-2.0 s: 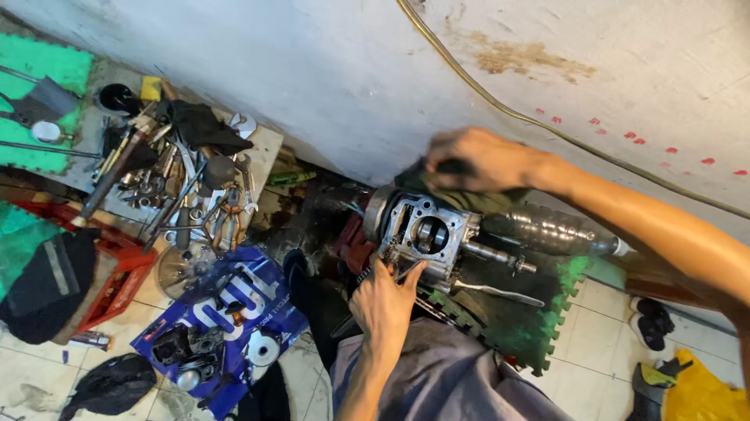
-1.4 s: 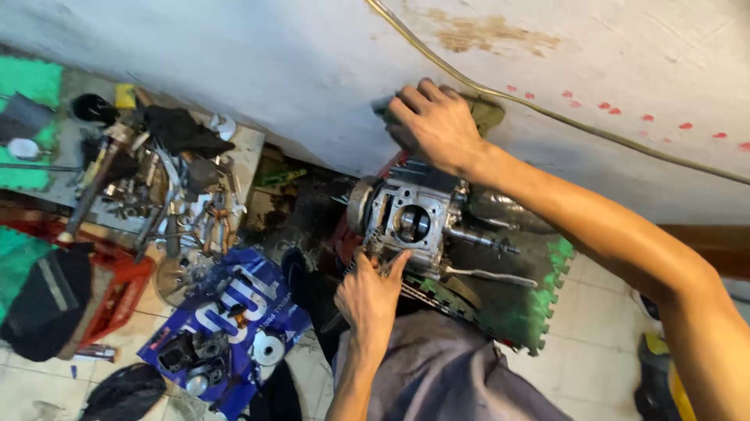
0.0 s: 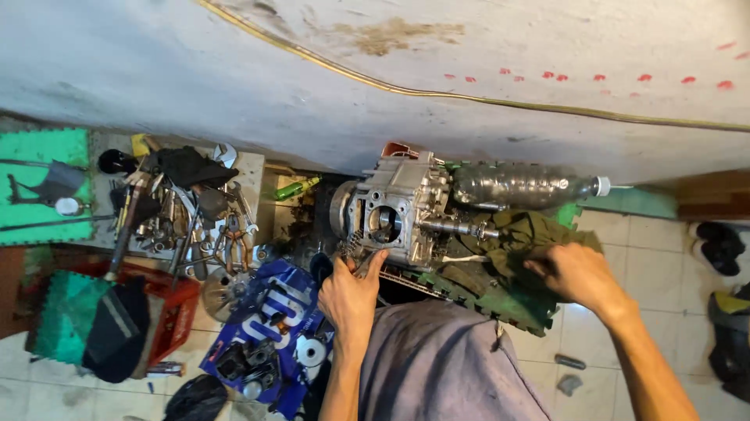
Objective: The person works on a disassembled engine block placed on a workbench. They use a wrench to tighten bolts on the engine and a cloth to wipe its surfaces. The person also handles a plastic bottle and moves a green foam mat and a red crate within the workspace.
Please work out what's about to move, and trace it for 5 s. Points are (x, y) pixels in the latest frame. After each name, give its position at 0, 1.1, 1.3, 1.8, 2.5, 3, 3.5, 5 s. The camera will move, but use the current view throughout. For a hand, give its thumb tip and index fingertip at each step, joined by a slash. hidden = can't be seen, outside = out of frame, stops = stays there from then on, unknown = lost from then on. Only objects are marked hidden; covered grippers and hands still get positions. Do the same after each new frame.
small wire brush: hidden (403, 292) (421, 305) (483, 262) (409, 323) (573, 253) (543, 262) (517, 270)
thin scraper knife: hidden (370, 292) (383, 289) (354, 320) (374, 335) (538, 249) (514, 248) (492, 255)
metal timing chain: (353, 248) (339, 250) (339, 250) (339, 250) (339, 250) (339, 257) (325, 225) (365, 151)
left hand: (384, 253)/(352, 268) (396, 286)/(416, 283) (420, 287)/(431, 281) (342, 294)/(371, 293) (325, 319)/(324, 272) (341, 286)/(342, 277) (303, 234)/(290, 244) (379, 92)/(375, 91)
right hand: (531, 268)/(532, 262) (452, 297)/(451, 287) (420, 321)/(415, 301) (481, 279)/(473, 281) (412, 346)/(424, 333) (539, 265)/(548, 269) (520, 269)/(533, 279) (499, 274)/(512, 280)

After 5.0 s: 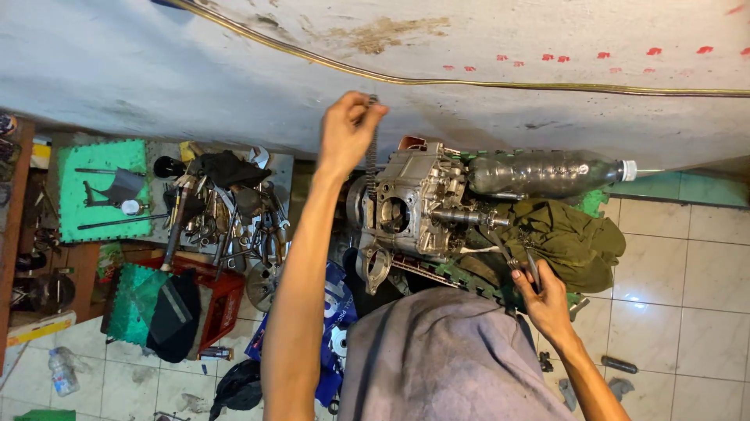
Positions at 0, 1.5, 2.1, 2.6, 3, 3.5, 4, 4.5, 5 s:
olive green cloth: (565, 242) (565, 242) (549, 252) (683, 301) (620, 268) (508, 255) (489, 251) (486, 249) (546, 241)
small wire brush: (533, 269) (428, 287) hidden hidden hidden hidden hidden hidden hidden
thin scraper knife: (506, 254) (387, 285) (344, 282) (354, 287) (335, 277) (360, 259) (372, 269) (385, 256) (389, 257)
metal timing chain: (371, 158) (366, 181) stops
left hand: (377, 103)/(375, 102) (434, 297)/(455, 279) (362, 273)/(367, 282) (394, 274)/(386, 300) (367, 266)/(365, 295) (381, 259)/(380, 288) (385, 263)/(379, 292) (398, 259)/(395, 272) (400, 260)/(398, 272)
right hand: (514, 273)/(528, 279) (443, 302)/(438, 301) (574, 273)/(596, 244) outside (727, 286)/(688, 273) (456, 262)/(460, 248) (444, 237)/(449, 230) (460, 235)/(462, 229) (582, 217)/(557, 204)

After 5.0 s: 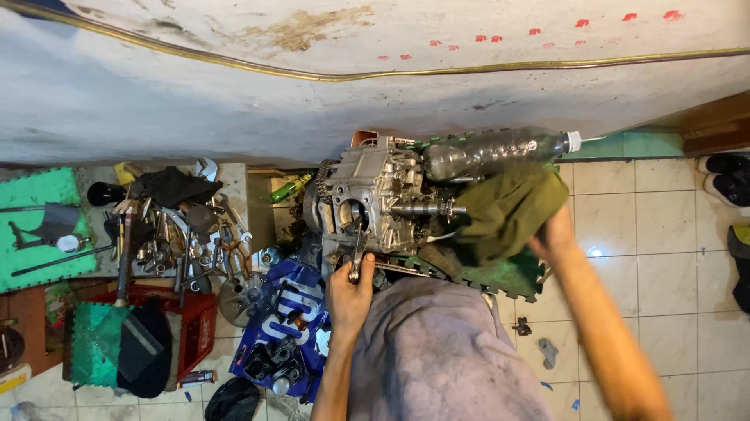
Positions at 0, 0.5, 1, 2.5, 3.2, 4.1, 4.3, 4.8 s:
olive green cloth: (510, 213) (471, 211) (457, 205) (521, 215) stops
thin scraper knife: (357, 255) (355, 257) (349, 256) (347, 262) (341, 272) (334, 270) (338, 274) (406, 303)
left hand: (369, 256)/(369, 268) (367, 256)/(364, 273) (364, 257)/(363, 272) (368, 262)/(366, 286) (363, 270)/(361, 296) (358, 267)/(355, 292) (359, 271)/(357, 296) (428, 293)/(436, 274)
right hand: (539, 185)/(515, 176) (418, 200)/(412, 185) (422, 213)/(424, 196) (448, 227)/(454, 200) (426, 254)/(425, 222) (409, 260)/(429, 260) (438, 255)/(436, 251) (415, 315)/(404, 295)

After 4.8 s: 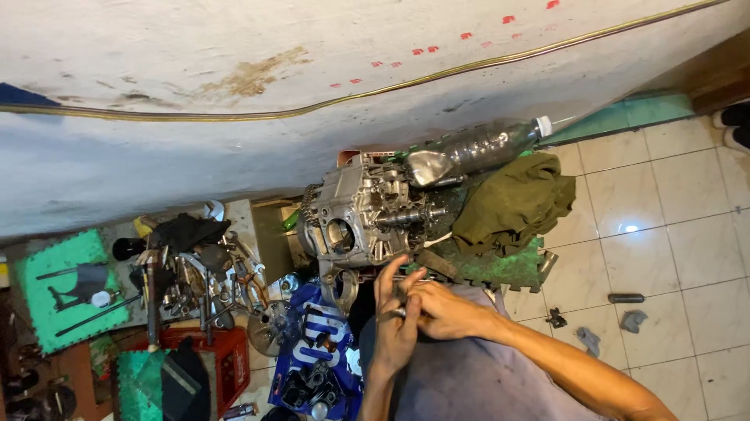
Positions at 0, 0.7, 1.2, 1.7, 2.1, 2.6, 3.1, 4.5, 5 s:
small wire brush: hidden hidden hidden hidden (461, 253) (381, 231) (337, 209) (314, 201) (277, 223)
thin scraper knife: (398, 310) (524, 187) (512, 193) (512, 193) (427, 231) (299, 288) (291, 306) stops
left hand: (412, 297)/(420, 277) (324, 241)/(306, 223) (361, 234)/(341, 217) (349, 241)/(339, 234) (397, 269)/(399, 254) (318, 301)/(339, 296) (317, 304)/(303, 323) stops
right hand: (413, 320)/(398, 302) (518, 214)/(528, 220) (513, 218)/(523, 223) (514, 217)/(523, 223) (464, 261)/(462, 256) (388, 248)/(385, 240) (345, 234)/(326, 213) (304, 197)/(313, 191) (282, 236)/(276, 228)

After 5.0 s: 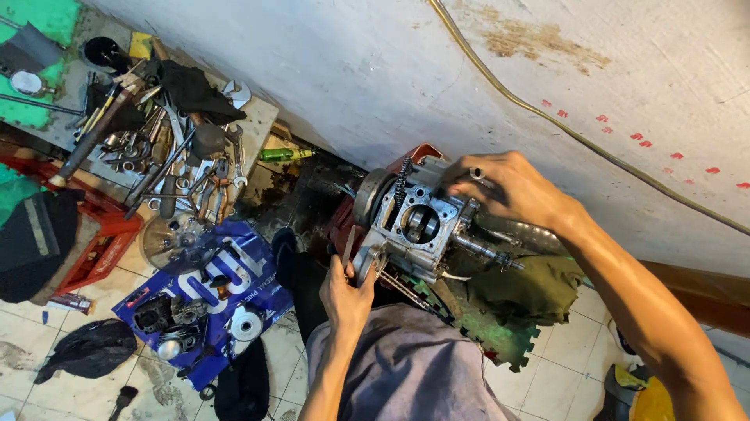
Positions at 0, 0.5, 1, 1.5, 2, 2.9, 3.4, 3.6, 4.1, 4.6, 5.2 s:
small wire brush: (459, 179) (440, 173) (419, 172) (433, 172) (470, 187) (479, 171) (474, 186) (457, 181) (468, 186) (463, 178) (507, 198)
right hand: (456, 193)/(450, 182) (450, 190)/(443, 181) (439, 192)/(425, 175) (438, 191)/(440, 182) (485, 213)/(482, 201) (468, 183)/(476, 177) (500, 205)/(467, 192) (448, 195)/(444, 185) (467, 201)/(465, 193) (454, 195)/(450, 184) (497, 212)/(492, 206)

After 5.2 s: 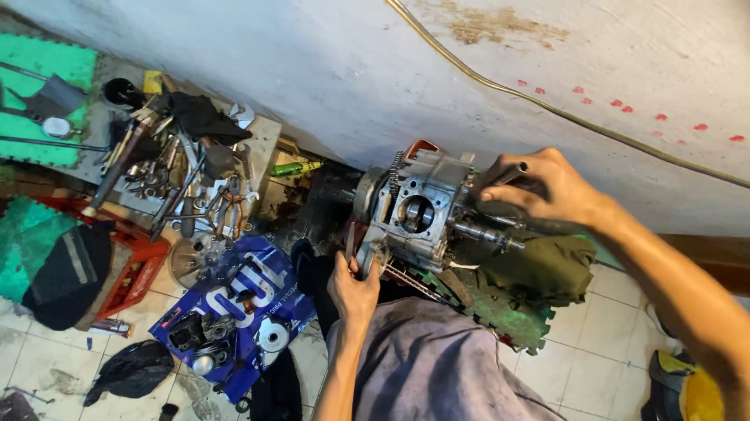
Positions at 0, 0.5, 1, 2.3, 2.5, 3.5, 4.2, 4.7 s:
small wire brush: (498, 179) (483, 234) (430, 251) (454, 228) (447, 236) (436, 294) (516, 297) (587, 281)
right hand: (489, 194)/(484, 189) (470, 231)/(487, 231) (432, 261)/(425, 248) (453, 247)/(444, 242) (447, 248)/(440, 241) (431, 303)/(426, 291) (514, 302)/(514, 290) (585, 289)/(592, 284)

